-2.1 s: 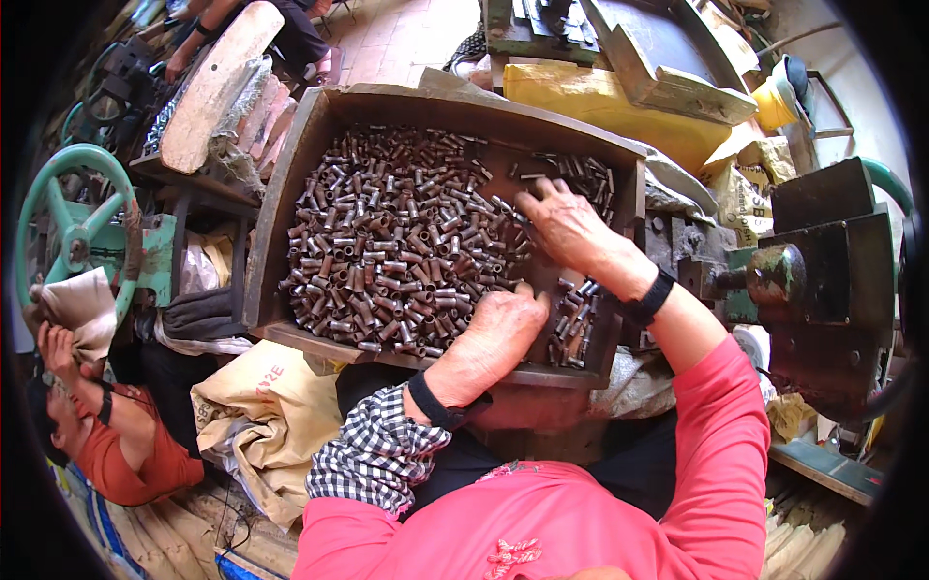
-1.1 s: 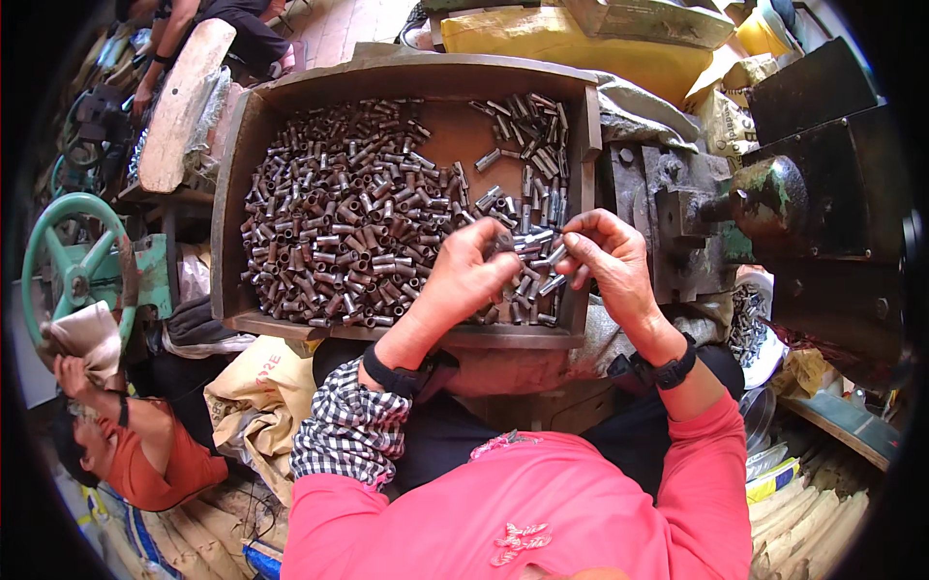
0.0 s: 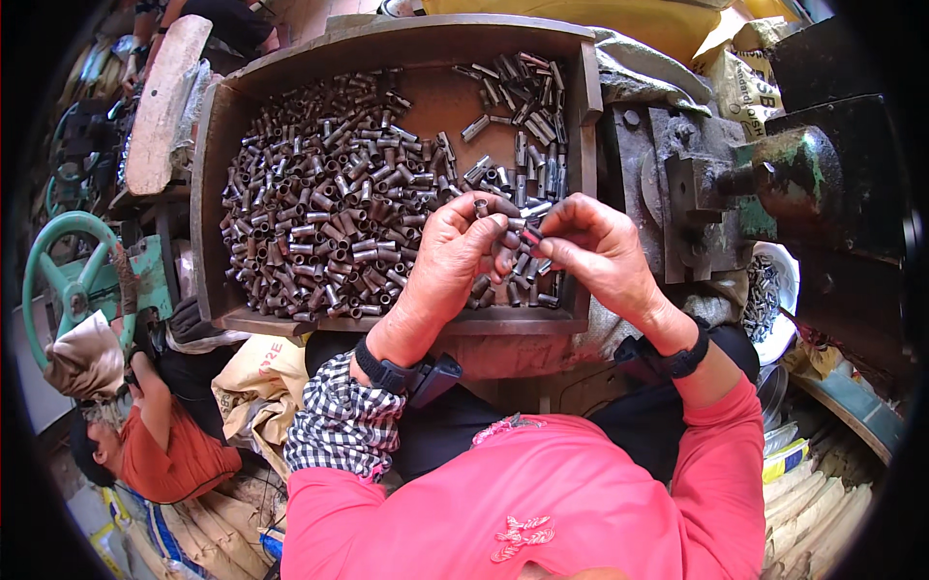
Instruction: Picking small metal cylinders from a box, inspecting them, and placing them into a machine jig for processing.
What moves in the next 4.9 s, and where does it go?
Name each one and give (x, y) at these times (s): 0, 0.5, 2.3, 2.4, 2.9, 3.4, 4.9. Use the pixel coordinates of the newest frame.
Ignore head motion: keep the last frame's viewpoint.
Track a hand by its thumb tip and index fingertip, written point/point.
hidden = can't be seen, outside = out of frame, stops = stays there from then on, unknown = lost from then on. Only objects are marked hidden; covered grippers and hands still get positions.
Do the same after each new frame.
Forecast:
handful of small metal cylinders: (492, 216) (494, 218) (533, 259) (530, 259) hidden hidden (495, 246)
small shiny metal cylinder: (531, 238) (560, 217) (555, 221) hidden hidden hidden hidden
left hand: (501, 216)/(510, 210) (507, 224)/(513, 216) (536, 272)/(549, 229) (531, 271)/(542, 237) (500, 259)/(513, 240) (499, 263)/(506, 255) (525, 250)/(519, 229)
right hand: (545, 244)/(542, 225) (566, 213)/(564, 200) (546, 255)/(555, 259) (550, 244)/(555, 252) (554, 230)/(551, 219) (560, 231)/(565, 217) (563, 218)/(557, 237)

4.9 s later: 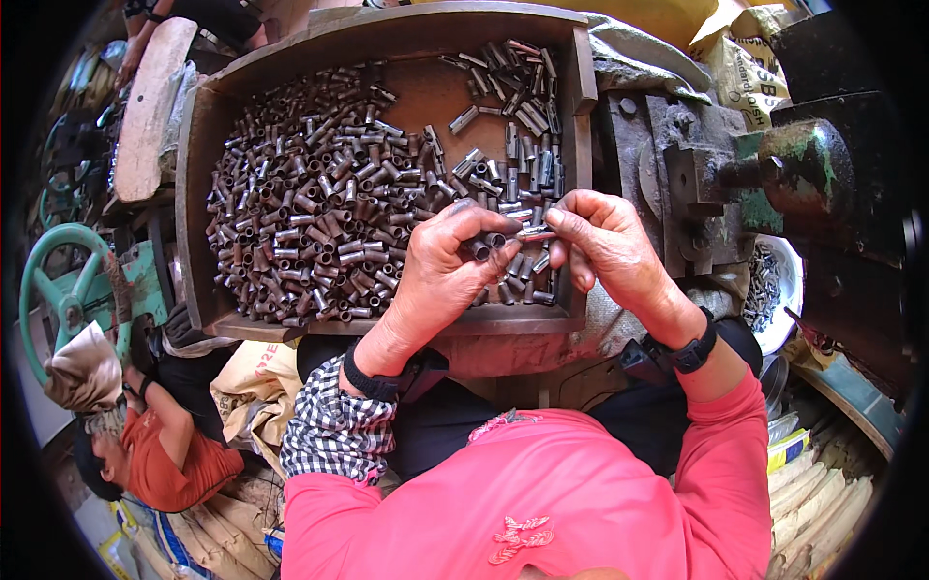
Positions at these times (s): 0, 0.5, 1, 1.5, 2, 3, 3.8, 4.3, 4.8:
handful of small metal cylinders: (486, 244) (485, 236) (477, 230) (469, 223) (469, 226) (491, 228) (629, 197) (632, 156) (651, 166)
small shiny metal cylinder: (534, 233) (532, 234) (534, 229) (529, 228) (530, 229) (521, 238) (649, 199) (651, 162) (663, 173)
left hand: (517, 248)/(511, 225) (520, 244)/(508, 239) (513, 233)/(514, 226) (500, 227)/(504, 219) (504, 229)/(503, 222) (502, 235)/(508, 224) (640, 203)/(628, 197) (635, 159)/(628, 163) (664, 177)/(657, 171)
right hand: (557, 214)/(552, 233) (556, 219)/(556, 234) (559, 217)/(558, 227) (558, 212)/(553, 220) (559, 212)/(551, 221) (538, 223)/(530, 229) (865, 326)/(883, 315) unknown

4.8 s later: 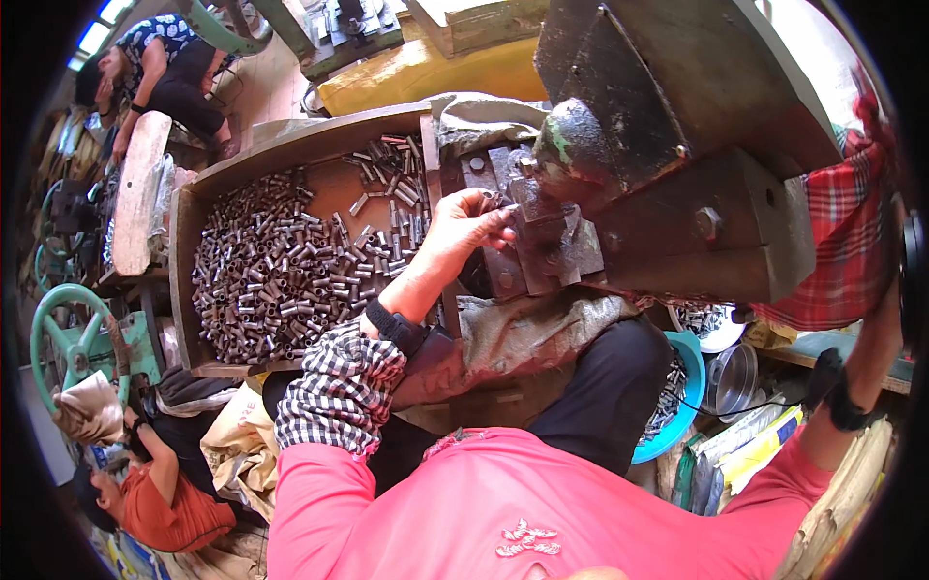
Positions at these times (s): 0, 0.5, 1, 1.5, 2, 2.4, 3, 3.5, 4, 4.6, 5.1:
green press handwheel: (806, 109) (814, 143) (817, 150) (819, 157) hidden hidden hidden hidden hidden hidden hidden
red plaid cloth: (839, 232) (842, 260) (846, 246) (846, 264) (843, 268) (840, 271) (837, 276) (743, 314) (743, 314) (743, 314) hidden
handful of small metal cylinders: (498, 206) (478, 215) (497, 209) (489, 212) (499, 213) (508, 209) hidden hidden hidden hidden hidden
left hand: (508, 212)/(507, 209) (496, 224)/(492, 214) (497, 214)/(500, 203) (499, 219)/(494, 212) (492, 216)/(502, 202) (503, 212)/(506, 207) (465, 226)/(459, 209) (405, 304)/(397, 296) (411, 301)/(401, 297) (404, 282)/(407, 279) (395, 279)/(407, 268)
right hand: (881, 218)/(879, 186) (869, 251)/(890, 205) (883, 235)/(883, 185) (844, 272)/(865, 237) unknown

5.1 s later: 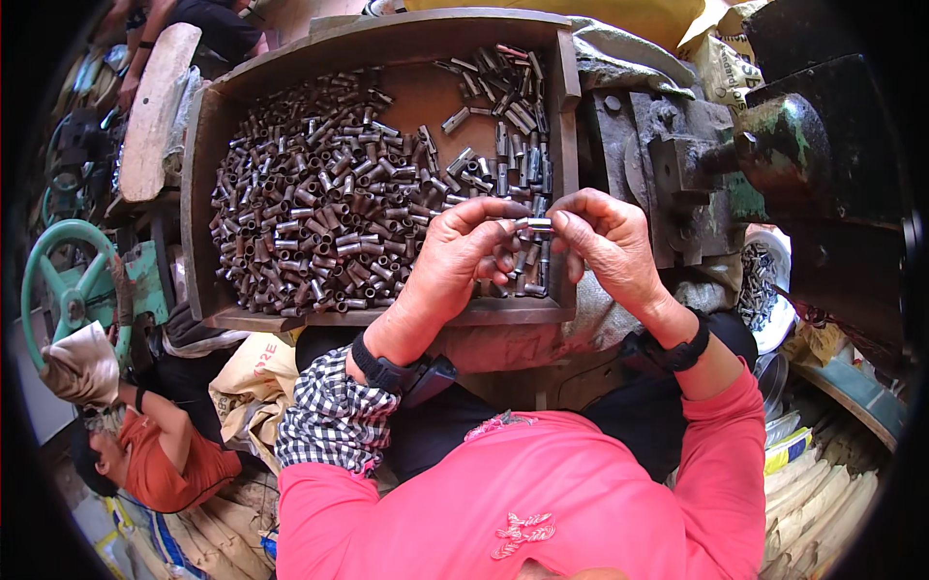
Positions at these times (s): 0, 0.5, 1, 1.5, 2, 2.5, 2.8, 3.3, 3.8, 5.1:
handful of small metal cylinders: (534, 223) (538, 226) (551, 220) (537, 224) (534, 248) (491, 261) (484, 247) (470, 223) (455, 197) (477, 208)
small shiny metal cylinder: hidden hidden hidden hidden hidden hidden hidden hidden (516, 193) (519, 213)
left hand: (505, 223)/(517, 210) (505, 224)/(515, 214) (512, 223)/(519, 214) (515, 223)/(522, 216) (534, 266)/(542, 229) (494, 271)/(500, 252) (498, 281)/(500, 264) (487, 259)/(484, 245) (471, 204)/(473, 204) (491, 217)/(496, 201)
right hand: (559, 223)/(551, 224) (557, 239)/(550, 220) (574, 204)/(573, 199) (568, 215)/(567, 219) (554, 241)/(558, 244) (534, 230)/(530, 220) (531, 233)/(528, 224) (534, 240)/(530, 231) (525, 228)/(527, 221) (542, 206)/(541, 204)

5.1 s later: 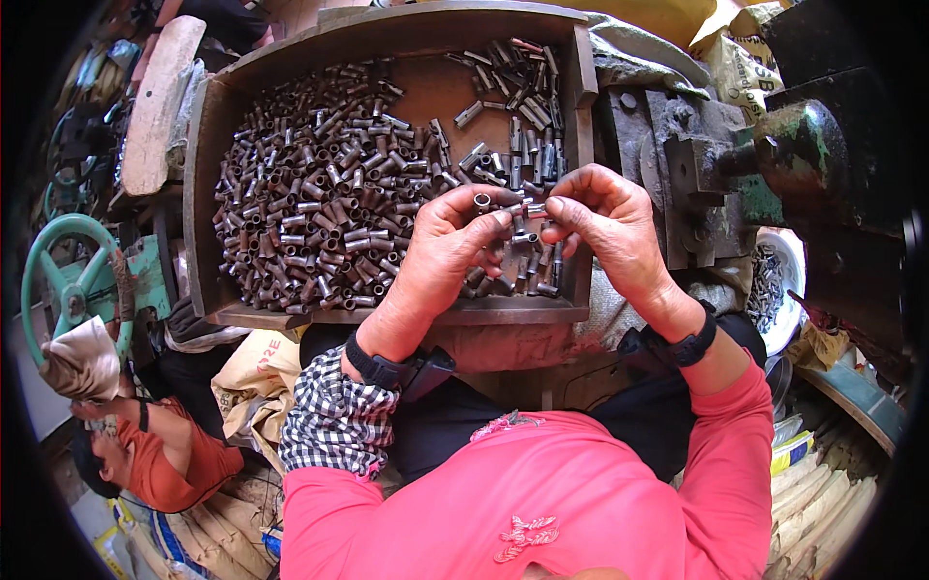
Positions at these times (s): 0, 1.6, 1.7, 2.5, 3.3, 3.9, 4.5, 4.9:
handful of small metal cylinders: (491, 204) (489, 243) (491, 250) hidden (482, 207) (480, 207) (497, 228) (496, 239)
small shiny metal cylinder: hidden hidden hidden hidden (528, 224) (534, 222) (536, 240) (536, 249)
left hand: (505, 214)/(510, 197) (486, 253)/(491, 244) (488, 263)/(490, 255) (487, 275)/(479, 262) (502, 218)/(508, 211) (505, 218)/(510, 208) (531, 255)/(523, 243) (534, 260)/(525, 243)
right hand: (558, 204)/(556, 201) (541, 237)/(542, 232) (539, 238)/(539, 233) (534, 214)/(530, 205) (558, 221)/(547, 223) (563, 204)/(552, 220) (555, 219)/(553, 237) (549, 225)/(548, 239)

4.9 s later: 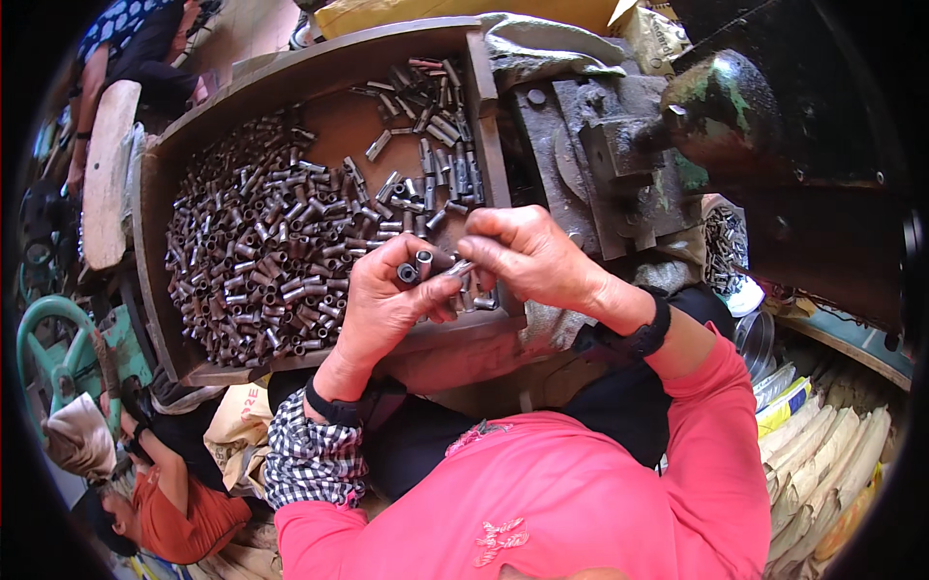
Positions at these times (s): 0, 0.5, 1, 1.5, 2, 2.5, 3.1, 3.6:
handful of small metal cylinders: (417, 267) (395, 243) (504, 213) (539, 137) (551, 148) (565, 143) (552, 154) (568, 155)
small shiny metal cylinder: (457, 270) (443, 242) (540, 219) (564, 142) (579, 160) (583, 157) hidden hidden
left hand: (457, 281)/(447, 265) (420, 246)/(421, 235) (523, 226)/(515, 218) (548, 143)/(542, 147) (567, 162)/(562, 158) (586, 157)/(579, 153) (566, 170)/(559, 156) (577, 159)/(574, 153)
right hand: (465, 244)/(469, 257) (472, 224)/(479, 224) (874, 307)/(890, 294) (891, 277)/(903, 254) unknown

